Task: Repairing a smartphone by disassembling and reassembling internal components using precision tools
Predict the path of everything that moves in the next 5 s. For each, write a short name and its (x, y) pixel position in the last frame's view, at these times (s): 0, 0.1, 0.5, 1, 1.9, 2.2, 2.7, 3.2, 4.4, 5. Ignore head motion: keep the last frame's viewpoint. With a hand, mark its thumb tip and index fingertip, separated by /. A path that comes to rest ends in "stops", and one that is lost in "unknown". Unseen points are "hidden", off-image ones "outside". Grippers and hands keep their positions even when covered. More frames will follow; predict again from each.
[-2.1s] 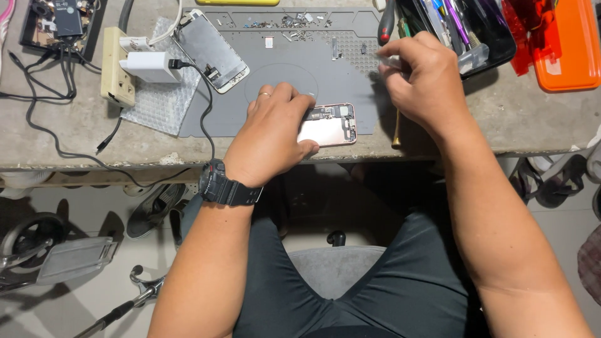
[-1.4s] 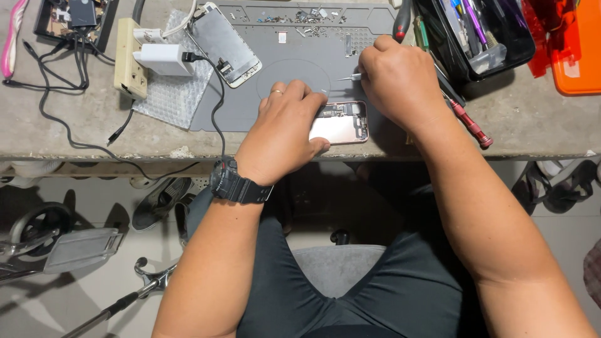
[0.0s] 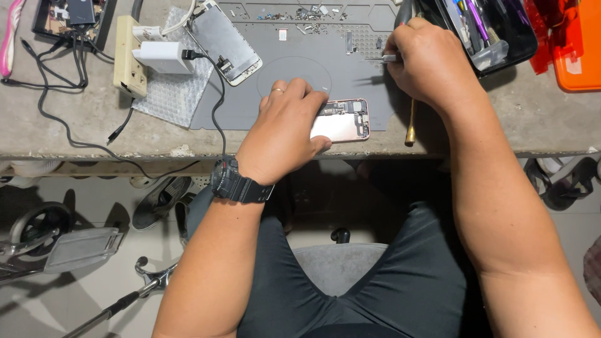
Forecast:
metal tweezers: (388, 58) (389, 57) (385, 62) (381, 65) (394, 55) (407, 52) (340, 69) (342, 76) stops
gold precision screwdriver: (412, 118) (412, 118) (412, 118) (412, 118) (412, 118) (412, 118) (412, 118) (412, 118) (419, 78) (426, 62)
right hand: (396, 62)/(394, 53) (397, 62)/(395, 51) (393, 70)/(391, 55) (390, 69)/(392, 57) (404, 59)/(392, 50) (411, 58)/(400, 44) (350, 77)/(343, 63) (424, 75)/(416, 68) (389, 83)/(388, 72) (408, 72)/(435, 16)

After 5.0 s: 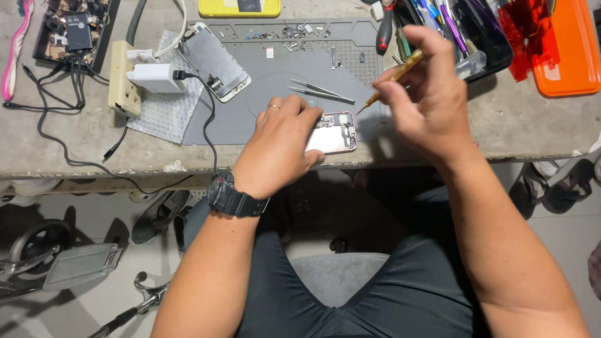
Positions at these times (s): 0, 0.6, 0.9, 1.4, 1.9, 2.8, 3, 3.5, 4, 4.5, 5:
gold precision screwdriver: (393, 79) (354, 98) (351, 98) (350, 100) (344, 99) (346, 99) (344, 102) (344, 102) (347, 99) (348, 96) (357, 90)
left hand: (319, 159)/(319, 119) (318, 158)/(318, 117) (320, 158)/(319, 117) (320, 158)/(318, 120) (318, 158)/(317, 114) (302, 133)/(307, 120) (304, 134)/(309, 121) (305, 134)/(310, 123) (306, 132)/(312, 120) (309, 135)/(312, 126) (310, 134)/(313, 125)
right hand: (386, 86)/(405, 34) (352, 105)/(351, 69) (350, 105)/(346, 72) (346, 106)/(342, 76) (332, 102)/(330, 79) (348, 103)/(334, 77) (340, 108)/(331, 80) (348, 110)/(332, 78) (352, 107)/(340, 69) (340, 106)/(342, 67) (349, 103)/(359, 53)

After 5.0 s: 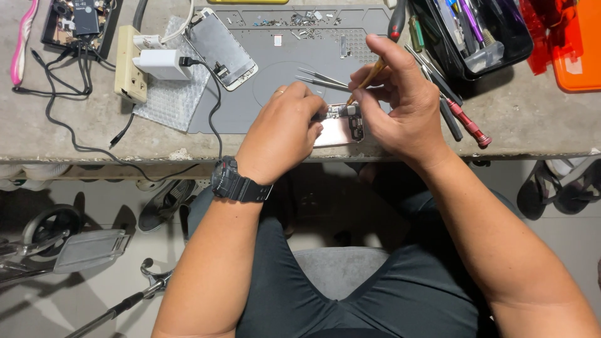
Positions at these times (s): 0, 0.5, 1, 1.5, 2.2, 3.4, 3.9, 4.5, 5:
metal tweezers: (329, 81) (329, 81) (329, 81) (329, 81) (329, 80) (391, 106) (412, 91) (400, 114) (374, 125)
gold precision screwdriver: (368, 78) (401, 72) (445, 78) (414, 102) hidden hidden hidden (409, 94) (409, 94)
left hand: (318, 125)/(321, 116) (320, 123)/(325, 117) (329, 122)/(333, 110) (332, 120)/(337, 107) (318, 126)/(320, 115) (323, 142)/(324, 118) stops
right hand: (358, 92)/(371, 39) (384, 80)/(413, 24) (441, 76)/(456, 76) (415, 117)/(418, 111) (360, 84)/(342, 75) (368, 114)/(375, 103) (392, 92)/(397, 88) (377, 114)/(389, 108) (354, 120)/(362, 118)

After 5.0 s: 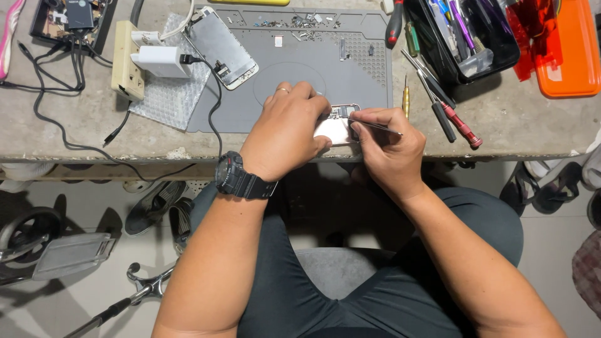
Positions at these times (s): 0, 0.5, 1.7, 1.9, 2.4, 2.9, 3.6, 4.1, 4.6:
opened rose-gold phone body: (325, 127) (324, 127) (329, 128) (343, 130) stops
metal tweezers: (374, 126) (369, 128) (392, 110) (399, 106) (408, 101) (423, 99) (462, 100) (473, 99) (470, 98)
left hand: (322, 142)/(324, 117) (322, 141)/(322, 117) (330, 114)/(333, 97) (343, 109)/(343, 90) (355, 102)/(355, 89) (358, 96)/(355, 97) (357, 69)/(353, 70) (364, 66)/(358, 73) (353, 72)/(360, 76)
right hand: (353, 121)/(362, 119) (349, 121)/(356, 120) (369, 107)/(380, 104) (375, 102)/(387, 98) (382, 96)/(394, 93) (395, 93)/(407, 90) (436, 94)/(448, 89) (445, 93)/(457, 86) (442, 91)/(453, 87)

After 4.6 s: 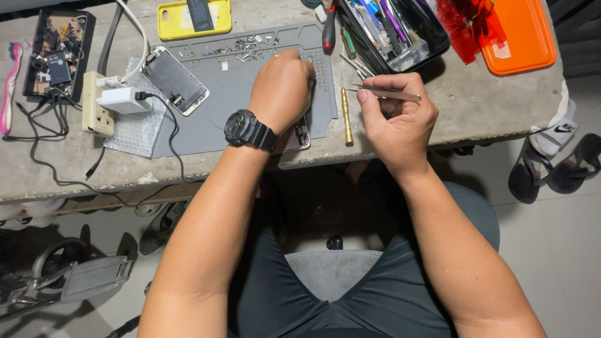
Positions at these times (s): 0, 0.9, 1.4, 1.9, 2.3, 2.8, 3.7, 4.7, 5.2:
opened rose-gold phone body: (292, 137) (292, 137) (292, 137) (292, 137) (292, 137) (266, 137) (263, 139) (258, 140) (269, 139)
metal tweezers: (386, 92) (384, 91) (383, 92) (379, 90) (374, 88) (337, 94) (282, 120) (274, 118) (306, 74)
left hand: (300, 80)/(309, 83) (316, 77)/(307, 81) (315, 74)/(307, 80) (300, 67)/(305, 68) (280, 85)/(267, 96) (254, 125)/(255, 121) (255, 128)/(256, 122) (254, 129)/(255, 121) (269, 150)/(257, 125)
right hand: (364, 89)/(372, 83) (363, 88)/(372, 82) (361, 88)/(368, 82) (361, 88)/(367, 82) (354, 88)/(356, 82) (317, 95)/(320, 94) (282, 135)/(277, 127) (279, 131)/(278, 126) (297, 79)/(290, 73)

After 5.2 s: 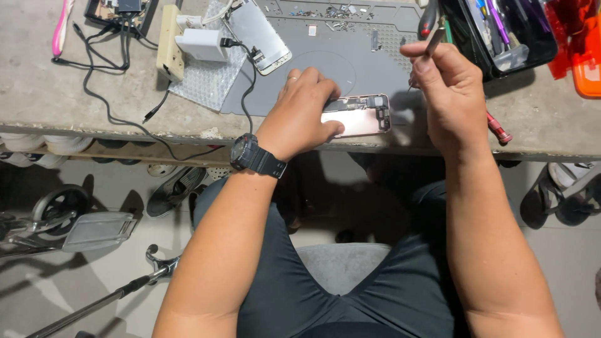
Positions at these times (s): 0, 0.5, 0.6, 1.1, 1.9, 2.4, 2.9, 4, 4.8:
opened rose-gold phone body: (347, 116) (349, 114) (348, 108) (335, 89) (360, 88) (360, 88) (359, 89) (357, 89) (343, 77)
metal tweezers: (427, 54) (453, 48) (445, 51) (448, 63) (432, 84) (428, 87) (427, 88) (423, 89) (487, 58)
left hand: (341, 129)/(335, 100) (341, 113)/(339, 92) (341, 105)/(337, 86) (344, 48)/(347, 46) (379, 64)/(372, 50) (379, 64)/(369, 49) (379, 64)/(370, 50) (375, 65)/(366, 50) (359, 53)/(349, 38)
right hand: (418, 57)/(406, 50) (448, 48)/(430, 49) (439, 54)/(422, 51) (455, 61)/(431, 58) (404, 90)/(422, 80) (398, 93)/(416, 84) (398, 94)/(416, 85) (396, 94)/(415, 86) (459, 68)/(453, 66)

